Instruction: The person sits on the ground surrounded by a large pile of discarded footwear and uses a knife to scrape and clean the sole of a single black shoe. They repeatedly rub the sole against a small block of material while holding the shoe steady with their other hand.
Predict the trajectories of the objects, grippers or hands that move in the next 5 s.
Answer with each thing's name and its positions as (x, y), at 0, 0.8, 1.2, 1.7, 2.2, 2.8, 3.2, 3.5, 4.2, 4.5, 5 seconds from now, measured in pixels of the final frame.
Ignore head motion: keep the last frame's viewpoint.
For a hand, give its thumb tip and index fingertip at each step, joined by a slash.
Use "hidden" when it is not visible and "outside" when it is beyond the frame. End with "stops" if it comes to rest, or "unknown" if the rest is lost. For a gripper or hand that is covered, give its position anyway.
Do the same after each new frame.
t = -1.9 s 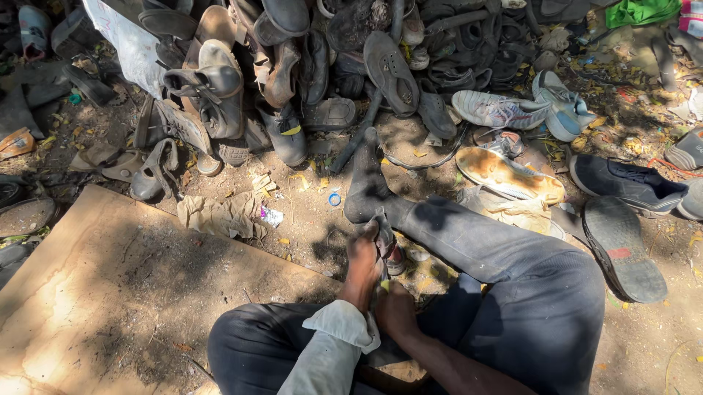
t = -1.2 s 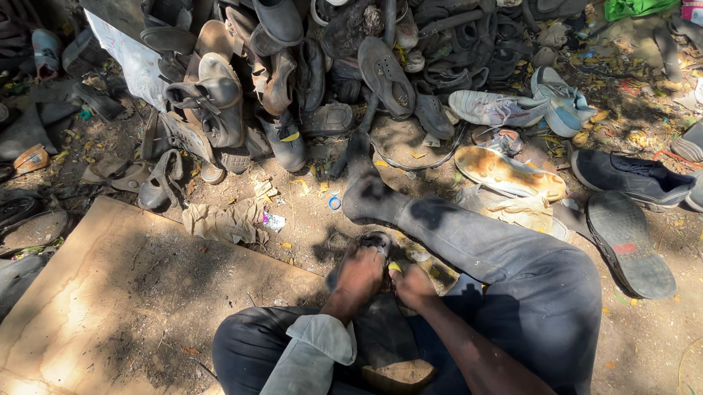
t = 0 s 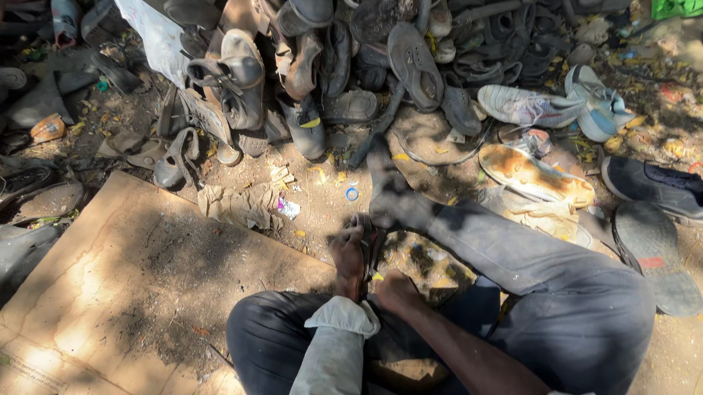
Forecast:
yellow-handled knife: (377, 274) (390, 293) (390, 281) (389, 290) (395, 326) (401, 286) (384, 268) (395, 268) (419, 270) (425, 274) (406, 281)
black shoe with red lining: (366, 241) (365, 261) (364, 259) (368, 258) (393, 278) (378, 275) (368, 264) (380, 280) (384, 270) (384, 269) (377, 268)
left hand: (358, 230)/(360, 229) (385, 286)/(358, 252) (382, 267)/(371, 254) (389, 271)/(376, 265) (385, 266)/(389, 262) (372, 285)/(361, 271) (366, 289)/(359, 278) (378, 311)/(366, 304) (380, 268)/(364, 264) (381, 268)/(363, 263) (373, 261)/(360, 256)
right hand: (381, 287)/(385, 286) (391, 302)/(396, 300) (394, 290)/(396, 300) (388, 300)/(392, 301) (388, 336)/(387, 338) (408, 308)/(408, 283) (390, 284)/(389, 278) (418, 323)/(421, 326) (437, 287)/(431, 276) (435, 282)/(433, 274) (420, 289)/(415, 280)

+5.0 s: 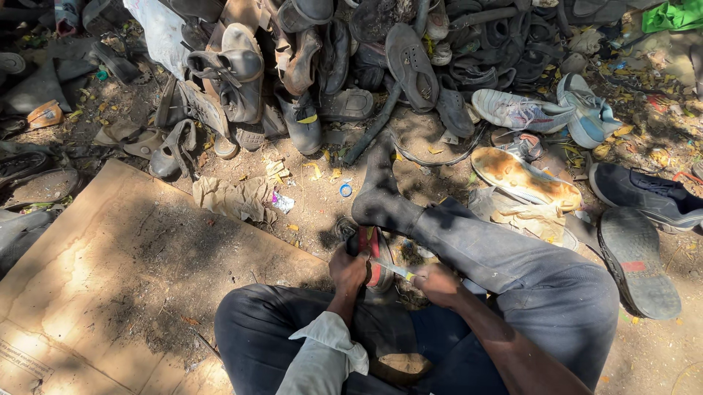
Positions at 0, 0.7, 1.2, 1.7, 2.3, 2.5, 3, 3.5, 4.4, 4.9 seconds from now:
yellow-handled knife: (400, 272) (389, 265) (397, 255) (385, 236) (377, 259) (386, 248) (402, 228) (387, 247) (373, 274) (373, 278)
black shoe with red lining: (372, 258) (379, 253) (384, 255) outside hidden hidden hidden hidden hidden hidden
black lace-up shoe: (301, 122) (301, 122) (301, 122) (301, 122) (299, 111) (313, 137) (342, 244) (347, 241) stops
left hand: (368, 251)/(356, 246) (526, 299)/(516, 270) (382, 259)/(372, 260) (56, 177)/(73, 171) (309, 151)/(305, 138) (335, 165)/(326, 163) (323, 241)/(321, 235) (351, 253)/(343, 251) (348, 273)/(348, 263) (351, 261)/(350, 255)
right hand: (413, 280)/(409, 271) (404, 277)/(397, 268) (405, 266)/(403, 251) (394, 253)/(393, 239) (395, 265)/(394, 254) (398, 261)/(398, 250) (406, 247)/(409, 228) (397, 268)/(398, 246) (389, 296)/(384, 276) (382, 296)/(384, 281)

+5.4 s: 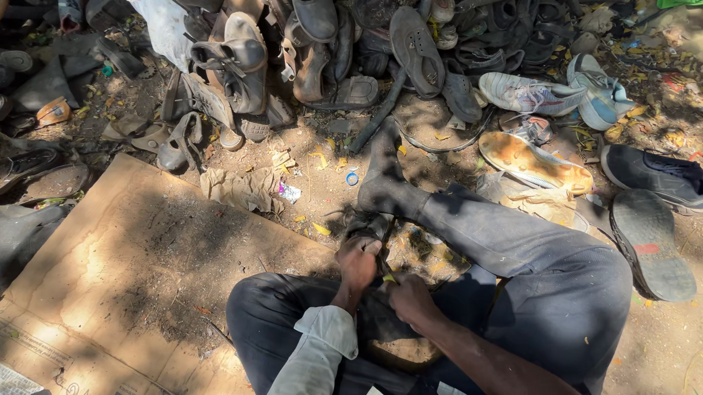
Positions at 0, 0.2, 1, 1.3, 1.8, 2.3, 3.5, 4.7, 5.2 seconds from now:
yellow-handled knife: (387, 273) (392, 268) (400, 268) (399, 268) (394, 264) (407, 257) (389, 238) (421, 243) (397, 257)
black lace-up shoe: (368, 233) (378, 230) (394, 233) (393, 235) (391, 235) (362, 225) (348, 222) stops
left hand: (380, 241)/(375, 236) (386, 242)/(387, 245) (398, 240)/(404, 240) (403, 240)/(407, 241) (394, 244)/(399, 237) (390, 255)/(392, 249) (373, 212)/(372, 213) (371, 212)/(371, 214) (588, 307)/(603, 300)
right hand: (387, 277)/(385, 277) (391, 276)/(393, 270) (395, 274)/(397, 276) (393, 278)/(394, 283) (388, 269)/(385, 274) (403, 265)/(405, 260) (390, 254)/(400, 256) (430, 259)/(438, 257) (408, 267)/(414, 257)

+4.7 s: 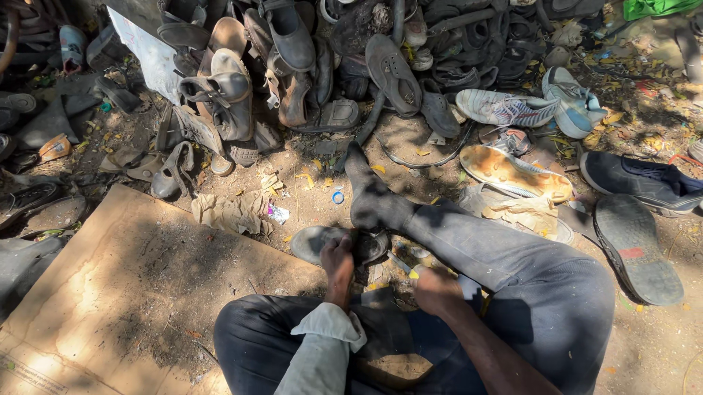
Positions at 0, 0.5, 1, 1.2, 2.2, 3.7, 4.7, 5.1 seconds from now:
yellow-handled knife: (404, 267) (381, 281) (389, 273) (395, 273) (381, 255) (370, 284) (381, 284) (380, 319)
black lace-up shoe: (335, 245) (335, 250) (334, 250) (334, 262) (330, 265) (332, 257) (353, 265) (354, 267)
left hand: (353, 237)/(354, 239) (562, 331)/(576, 323) (356, 253)/(352, 246) (361, 245)/(360, 245) (360, 242)/(357, 244) (334, 232)/(339, 233) (363, 247)/(356, 249) (355, 242)/(352, 249)
right hand: (413, 283)/(422, 280) (392, 292)/(398, 281) (395, 279)/(399, 273) (398, 281)/(403, 274) (386, 259)/(391, 257) (376, 301)/(380, 292) (385, 295)/(388, 295) (384, 326)/(385, 314)

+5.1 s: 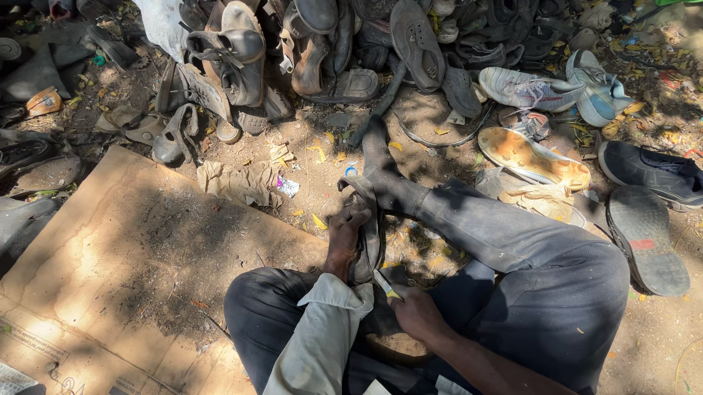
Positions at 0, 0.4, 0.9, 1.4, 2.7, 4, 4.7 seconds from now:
yellow-handled knife: (387, 287) (392, 294) (378, 300) (390, 281) (378, 267) (366, 229) (365, 248)
black lace-up shoe: (364, 236) (371, 237) (370, 241) (371, 234) (367, 235) (349, 242) (347, 246)
cut black shoe upper: hidden hidden hidden hidden (335, 217) (310, 222) (302, 238)
left hand: (366, 211)/(363, 217) (358, 210)/(356, 211) (365, 214)/(359, 205) (377, 240)/(372, 247) (338, 252)/(323, 245) (353, 217)/(343, 215) (350, 228)/(344, 226)
right hand: (391, 294)/(391, 283) (392, 305)/(396, 305) (374, 308)/(374, 308) (394, 293)/(395, 294) (381, 287)/(383, 278) (371, 243)/(373, 239) (373, 249)/(369, 240)

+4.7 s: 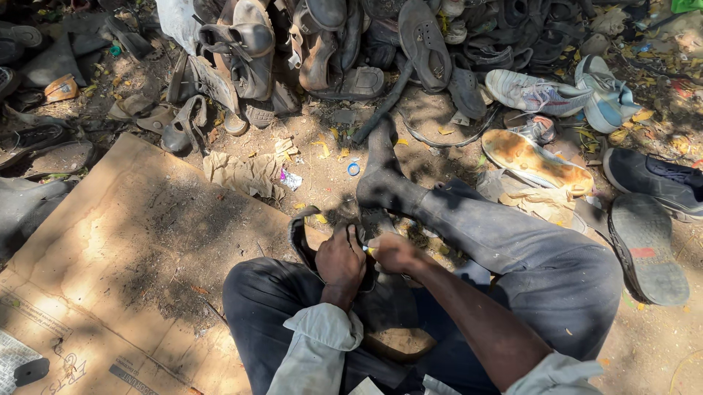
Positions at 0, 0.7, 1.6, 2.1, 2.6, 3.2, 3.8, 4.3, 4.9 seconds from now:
yellow-handled knife: (369, 250) (400, 252) (414, 226) (383, 243) (386, 242) (390, 239) (379, 237) (369, 249) (375, 256)
black lace-up shoe: (351, 247) (385, 239) (275, 207) hidden hidden outside stops
cut black shoe upper: (308, 236) outside hidden hidden hidden hidden hidden hidden hidden
dusty black strap shoe: (247, 68) (247, 68) (247, 68) (250, 41) (286, 73) (331, 208) (356, 222) (358, 226) (361, 227)
dusty shoe piece with buckle: hidden hidden hidden hidden (263, 62) (325, 147) stops
left hand: (355, 229)/(350, 227) (511, 260)/(506, 253) (250, 204)/(259, 208) (274, 82)/(254, 79) (294, 113)/(276, 110) (335, 232)/(332, 236) (350, 235)/(348, 232) stops
right hand: (378, 252)/(374, 243) (414, 270)/(411, 254) (425, 245)/(424, 230) (409, 236)/(409, 225) unknown

